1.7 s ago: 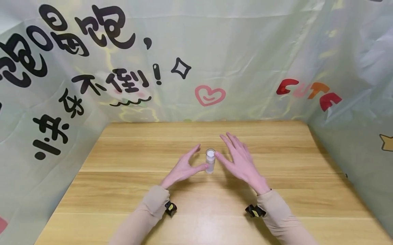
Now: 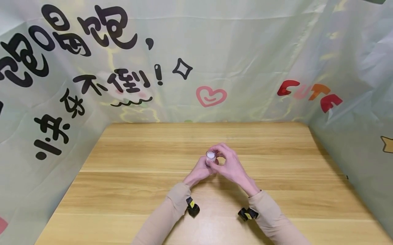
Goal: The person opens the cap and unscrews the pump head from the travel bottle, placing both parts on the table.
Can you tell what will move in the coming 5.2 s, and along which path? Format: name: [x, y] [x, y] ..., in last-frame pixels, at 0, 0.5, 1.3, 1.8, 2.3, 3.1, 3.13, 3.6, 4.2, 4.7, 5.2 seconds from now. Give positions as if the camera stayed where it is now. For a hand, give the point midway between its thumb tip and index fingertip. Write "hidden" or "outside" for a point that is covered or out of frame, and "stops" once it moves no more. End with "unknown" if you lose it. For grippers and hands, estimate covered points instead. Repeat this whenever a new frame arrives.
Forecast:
clear plastic cap: [211, 156] [212, 151] [240, 142] [248, 147] [249, 157] [250, 161] stops
right hand: [212, 159] [214, 154] [241, 143] [249, 149] [251, 158] [253, 161] [253, 161] [238, 153] [212, 161] [211, 159] [210, 158]

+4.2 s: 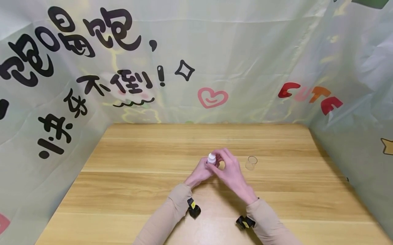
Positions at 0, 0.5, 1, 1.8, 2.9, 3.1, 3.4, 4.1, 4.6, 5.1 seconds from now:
white pump head: [212, 158] [212, 158] [212, 158] [212, 159] [211, 159] [212, 158] [212, 158] [213, 157] [220, 151] [224, 154]
right hand: [213, 162] [213, 160] [211, 159] [213, 160] [213, 160] [211, 159] [213, 160] [213, 158] [220, 150] [225, 154]

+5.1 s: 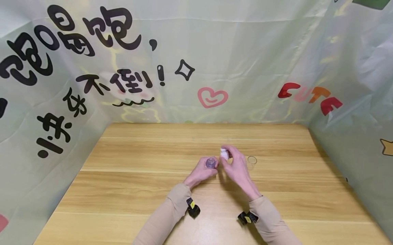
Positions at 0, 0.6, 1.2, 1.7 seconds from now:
white pump head: [224, 154] [227, 160] stops
right hand: [225, 154] [228, 158] [229, 162] [229, 164]

